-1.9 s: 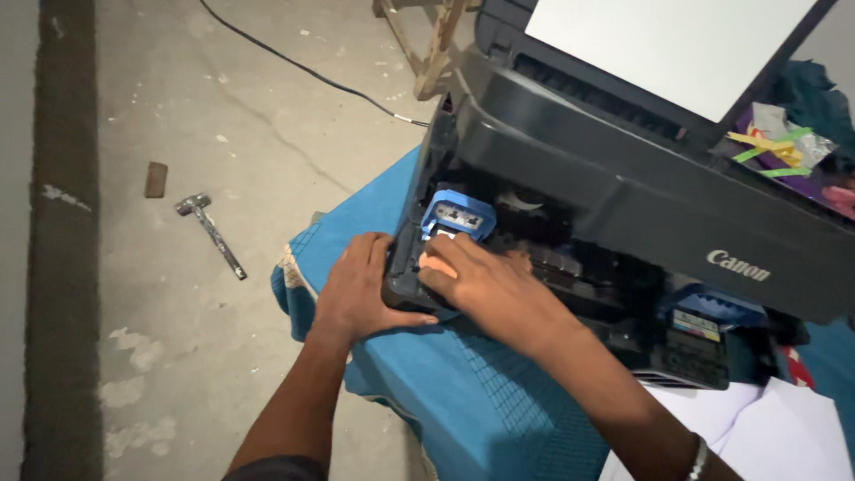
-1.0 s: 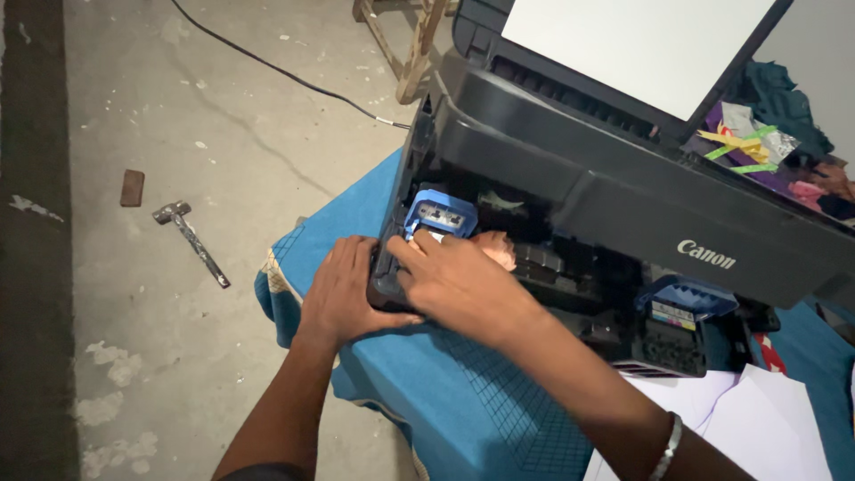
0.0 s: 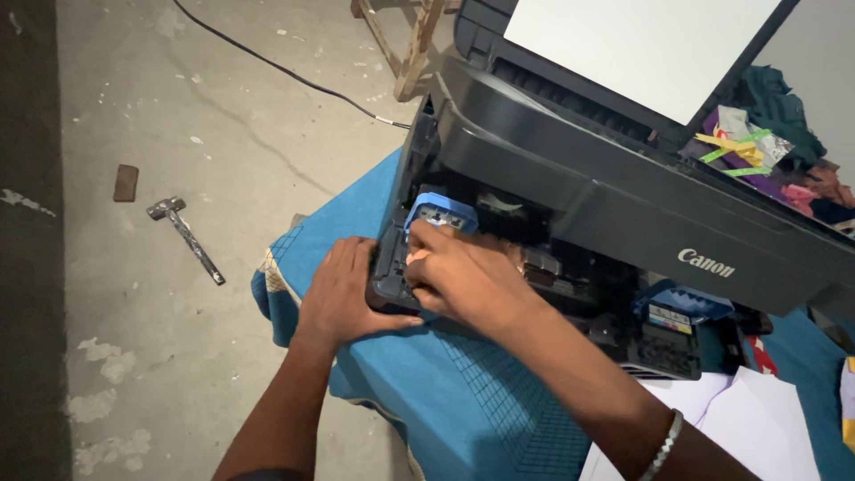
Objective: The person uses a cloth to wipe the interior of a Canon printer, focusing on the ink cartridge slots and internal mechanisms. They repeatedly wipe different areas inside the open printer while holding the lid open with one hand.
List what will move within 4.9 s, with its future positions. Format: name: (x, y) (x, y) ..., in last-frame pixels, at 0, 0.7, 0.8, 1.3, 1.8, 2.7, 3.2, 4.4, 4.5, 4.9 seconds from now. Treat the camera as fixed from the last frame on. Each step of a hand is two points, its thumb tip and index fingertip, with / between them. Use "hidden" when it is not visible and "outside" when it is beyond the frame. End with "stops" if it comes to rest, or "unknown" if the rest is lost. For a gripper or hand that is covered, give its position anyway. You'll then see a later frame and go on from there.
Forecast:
orange cloth: (508, 254) (490, 249) (485, 249) (497, 251) (495, 244) (490, 233) (499, 245) (508, 270) (510, 274) (518, 308)
right hand: (421, 296)/(422, 288) (414, 288)/(420, 282) (417, 292)/(418, 284) (423, 290)/(423, 288) (419, 278)/(415, 267) (415, 276)/(418, 266) (414, 273)/(402, 267) (413, 293)/(422, 278) (416, 295)/(420, 283) (414, 302)/(419, 292)

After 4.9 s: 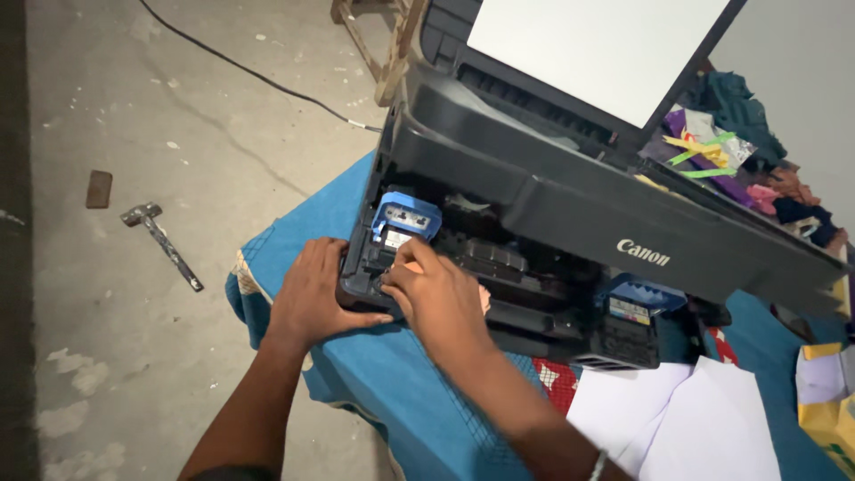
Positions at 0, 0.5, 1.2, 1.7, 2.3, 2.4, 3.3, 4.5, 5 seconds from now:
orange cloth: (481, 297) (431, 282) (449, 313) (449, 314) (445, 328) (444, 338) (420, 374) (450, 414) (531, 409)
blue ink tank cover: (407, 216) (407, 216) (407, 216) (404, 225) (395, 249) (392, 256) (381, 282) stops
left hand: (388, 320)/(348, 245) (381, 330)/(341, 260) (349, 266)/(346, 231) (369, 225)/(371, 205) (359, 247)/(360, 232) (360, 254)/(359, 237) (344, 311)/(349, 290) (381, 371)/(349, 328) (537, 368)/(518, 352)
right hand: (384, 292)/(389, 283) (390, 296)/(393, 287) (433, 273)/(441, 251) (437, 253)/(431, 248) (431, 270)/(426, 283) (423, 268)/(412, 271) (403, 306)/(411, 300) (455, 360)/(449, 343) (547, 370)/(537, 340)

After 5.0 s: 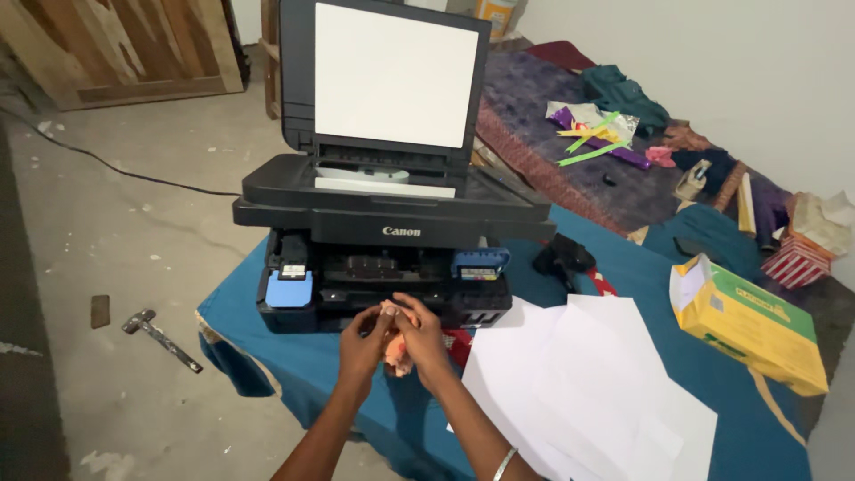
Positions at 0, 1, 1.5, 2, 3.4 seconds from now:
orange cloth: (397, 342) (468, 323) (471, 304) (446, 292) (487, 307)
left hand: (388, 313)/(386, 310) (457, 308)/(448, 296) (443, 287)/(453, 294) (421, 274)/(436, 274) (468, 274)/(460, 272)
right hand: (397, 313)/(395, 299) (466, 312)/(468, 303) (457, 317)/(453, 303) (454, 300)/(461, 281) (482, 307)/(494, 290)

